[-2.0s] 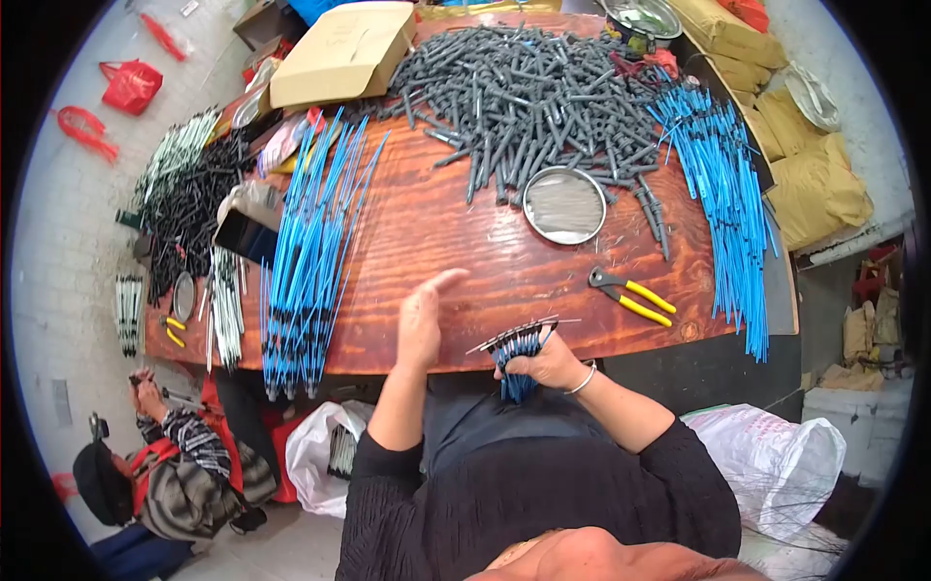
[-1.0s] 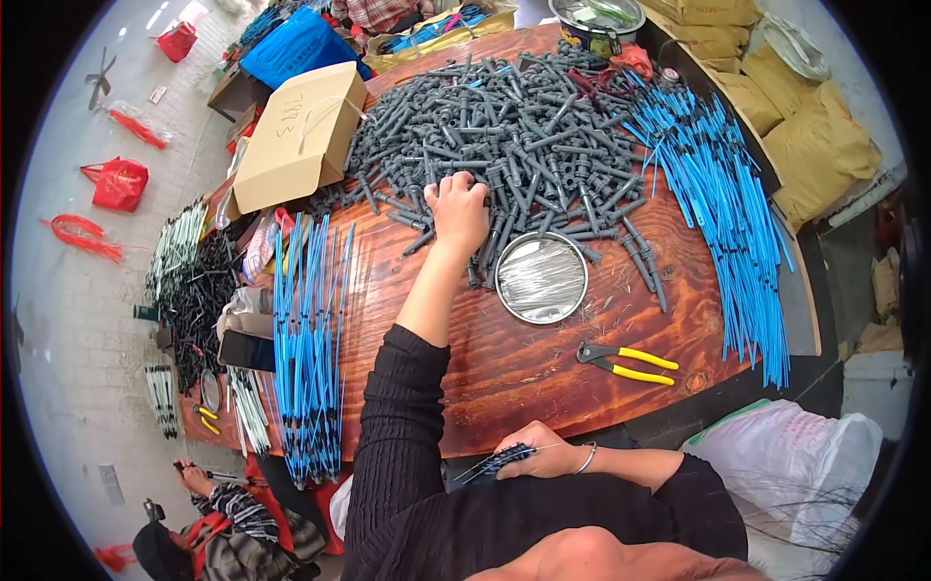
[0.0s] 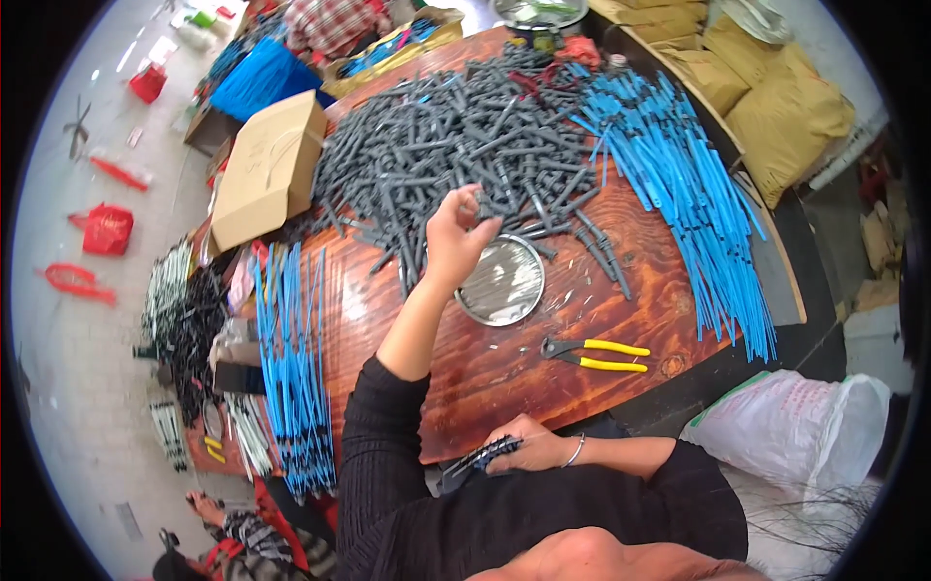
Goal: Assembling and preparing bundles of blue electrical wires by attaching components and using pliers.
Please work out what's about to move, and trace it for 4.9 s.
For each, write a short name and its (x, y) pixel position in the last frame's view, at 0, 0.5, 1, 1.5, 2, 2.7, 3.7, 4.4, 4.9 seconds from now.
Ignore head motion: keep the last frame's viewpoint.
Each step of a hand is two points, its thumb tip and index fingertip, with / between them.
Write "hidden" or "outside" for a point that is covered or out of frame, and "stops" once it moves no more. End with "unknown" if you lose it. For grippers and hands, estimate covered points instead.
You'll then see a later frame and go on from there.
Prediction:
bundle of blue ribs with black joints: (486, 456) (464, 442) (439, 462) (448, 460) (448, 459) (444, 471) (431, 481) stops
gray slotted plastic runner tube: (471, 208) (408, 421) (390, 448) (398, 451) (400, 459) (405, 466) (398, 487) (398, 503) (399, 487)
left hand: (494, 225)/(480, 209) (414, 435)/(392, 427) (397, 456)/(370, 449) (419, 466)/(380, 442) (417, 468)/(381, 452) (427, 482)/(397, 457) (417, 505)/(401, 474) (408, 528)/(403, 493) (405, 509)/(403, 478)
right hand: (489, 475)/(484, 464) (452, 451)/(452, 441) (427, 469)/(433, 465) (434, 470)/(435, 463) (433, 472)/(435, 465) (440, 482)/(444, 474) (427, 488)/(437, 469) (427, 497)/(453, 484) (426, 490)/(450, 482)

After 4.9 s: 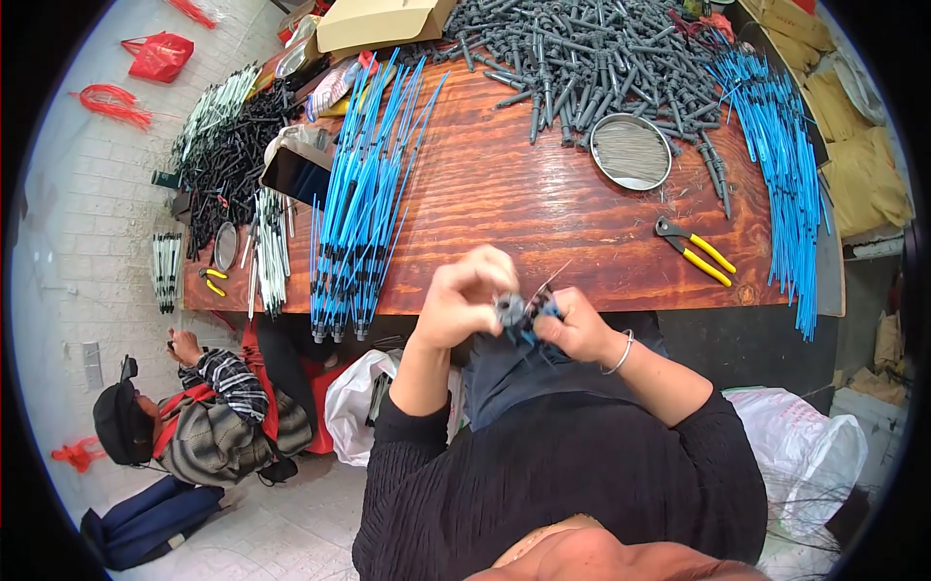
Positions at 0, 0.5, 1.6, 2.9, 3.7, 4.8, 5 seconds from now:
bundle of blue ribs with black joints: (535, 320) (522, 299) (516, 313) (517, 333) (517, 339) (524, 353) (523, 355)
gray slotted plastic runner tube: (509, 309) (485, 269) (480, 288) (475, 316) (477, 324) (484, 331) (486, 332)
left hand: (509, 340)/(515, 300) (498, 285)/(485, 263) (489, 299)/(477, 267) (507, 323)/(493, 300) (515, 328)/(504, 317) (524, 328)/(508, 330) (525, 333)/(509, 332)
right hand: (528, 327)/(539, 335) (528, 296)/(528, 282) (529, 311)/(524, 298) (521, 336)/(515, 328) (522, 348)/(518, 338) (707, 276)/(701, 241) (707, 277)/(702, 248)

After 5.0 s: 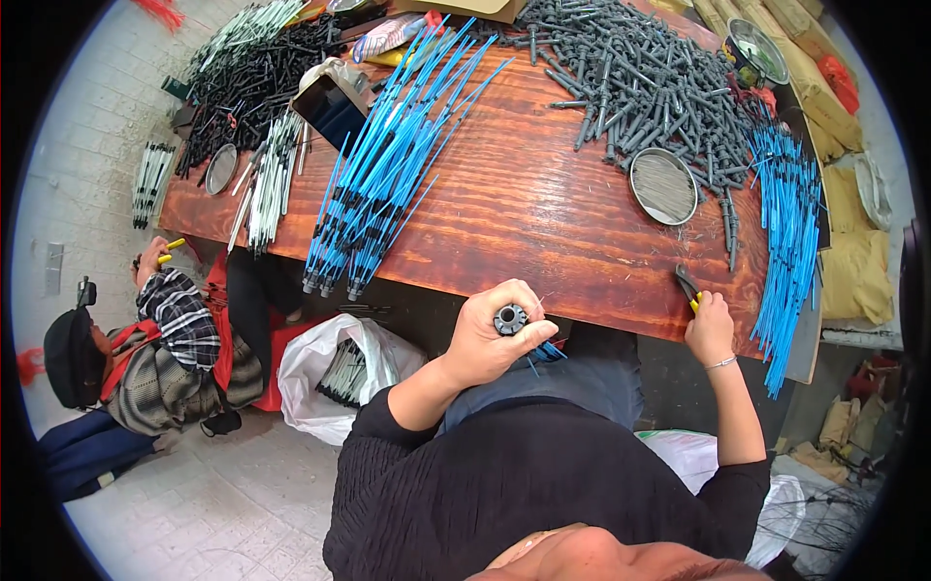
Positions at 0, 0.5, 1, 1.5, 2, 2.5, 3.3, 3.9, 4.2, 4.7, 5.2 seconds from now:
bundle of blue ribs with black joints: (543, 350) (549, 352) (553, 349) (543, 345) (545, 342) hidden hidden hidden hidden (564, 350) (557, 334)
gray slotted plastic runner tube: (509, 320) (522, 322) (531, 325) (521, 328) (529, 327) (530, 338) (529, 332) (539, 351) (541, 338) (537, 344) (527, 333)
yellow-handled pliers: (692, 295) (600, 324) (599, 320) (595, 322) (598, 311) (606, 344) (615, 340) (624, 380) (626, 343) (630, 346) (621, 351)
left hand: (548, 329)/(534, 325) (564, 339)/(557, 308) (573, 338)/(565, 295) (563, 355)/(561, 313) (572, 347)/(569, 297) (566, 376)/(562, 323) (558, 384)/(561, 325) (558, 399)/(570, 337) (569, 388)/(571, 325) (569, 391)/(564, 330) (558, 392)/(559, 297)
right hand: (698, 318)/(700, 291) (635, 339)/(619, 305) (638, 337)/(623, 298) (629, 329)/(609, 302) (632, 313)/(614, 280) (628, 374)/(627, 346) (633, 382)/(638, 338) (638, 401)/(639, 349) (636, 377)/(650, 328) (643, 372)/(653, 352) (636, 378)/(631, 348)

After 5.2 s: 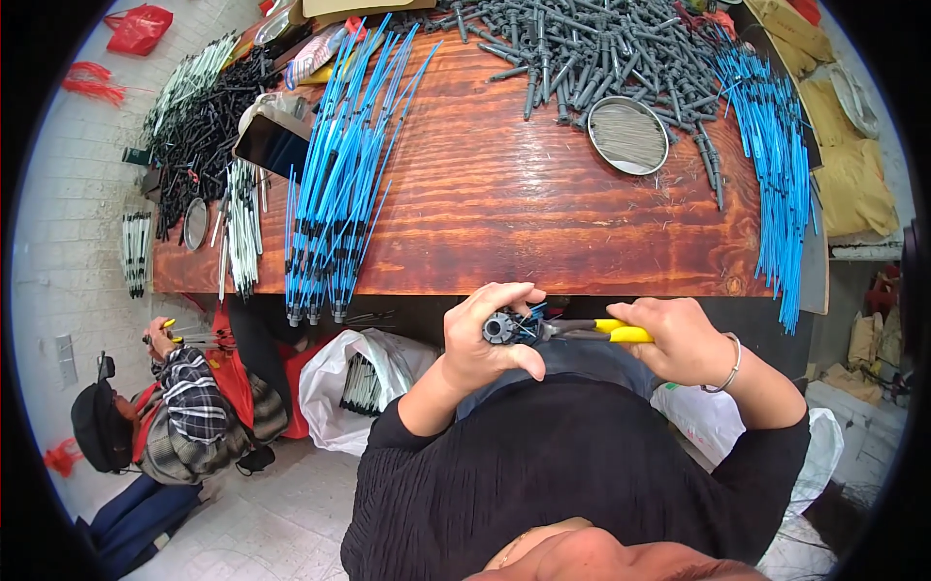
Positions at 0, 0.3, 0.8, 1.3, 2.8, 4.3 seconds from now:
bundle of blue ribs with black joints: (531, 322) (535, 330) (536, 335) (521, 341) (524, 331) (540, 344)
gray slotted plastic runner tube: (499, 328) (505, 336) (507, 343) (504, 342) (503, 333) (521, 348)
yellow-handled pliers: (601, 330) (604, 334) (596, 325) (592, 349) (594, 328) (604, 332)
left hand: (543, 383)/(527, 283) (544, 390)/(535, 291) (545, 402)/(546, 299) (548, 367)/(542, 323) (554, 358)/(543, 319) (568, 378)/(545, 336)
right hand: (631, 349)/(621, 318) (634, 350)/(619, 321) (632, 334)/(619, 309) (630, 377)/(633, 354) (620, 348)/(624, 317) (637, 349)/(633, 329)

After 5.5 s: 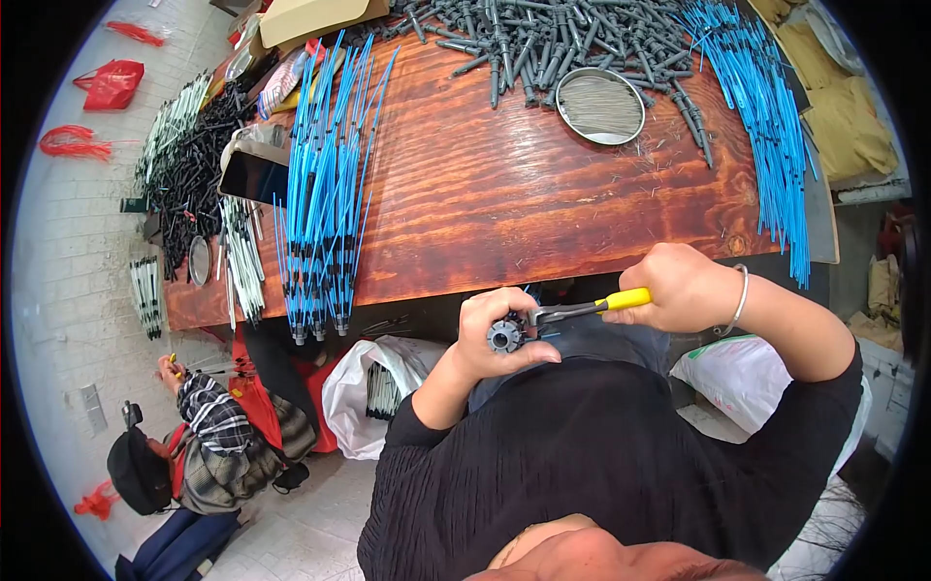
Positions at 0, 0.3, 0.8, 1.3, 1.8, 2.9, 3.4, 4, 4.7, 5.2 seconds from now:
bundle of blue ribs with black joints: (529, 331) (529, 337) (527, 312) (537, 323) (456, 348) (514, 292) (506, 309) (513, 330) (524, 325) (529, 299)
gray slotted plastic runner tube: (505, 336) (506, 342) (484, 322) (493, 323) (257, 377) hidden hidden hidden hidden hidden
yellow-handled pliers: (596, 305) (595, 311) (574, 310) (583, 311) (693, 186) (697, 205) stops
left hand: (560, 360)/(535, 316) (559, 369)/(537, 326) (552, 342)/(519, 302) (547, 332)/(523, 301) (269, 363)/(280, 364) (516, 341)/(510, 302) (511, 326)/(503, 296) (522, 339)/(506, 321) (527, 340)/(519, 296) (517, 329)/(504, 308)
right hand: (610, 325)/(642, 308) (612, 327)/(648, 307) (586, 329)/(615, 315) (602, 325)/(625, 311) (688, 205)/(712, 196) (529, 341)/(527, 321) (525, 338)/(521, 323) (542, 333)/(520, 320) (541, 349)/(527, 301) (529, 325)/(536, 315)

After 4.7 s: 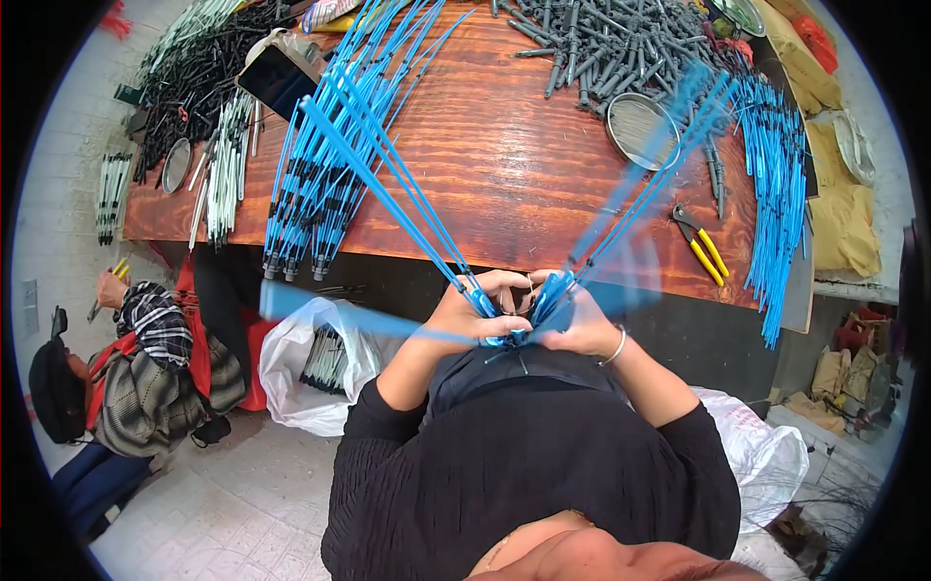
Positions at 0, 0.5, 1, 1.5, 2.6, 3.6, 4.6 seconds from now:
bundle of blue ribs with black joints: (524, 317) (538, 292) (570, 315) (576, 287) (644, 267) (577, 338) (580, 341)
small gray notched plastic cap: hidden hidden hidden hidden (540, 195) (556, 325) (566, 328)
left hand: (526, 333)/(529, 286) (524, 318)/(512, 294) (567, 332)/(573, 321) (572, 299)/(567, 287) (549, 201)/(546, 171) (555, 342)/(557, 314) (566, 344)/(578, 316)
right hand: (534, 346)/(530, 295) (526, 319)/(534, 311) (567, 343)/(568, 328) (575, 309)/(577, 297) (633, 280)/(624, 270) (565, 348)/(568, 328) (569, 348)/(573, 329)

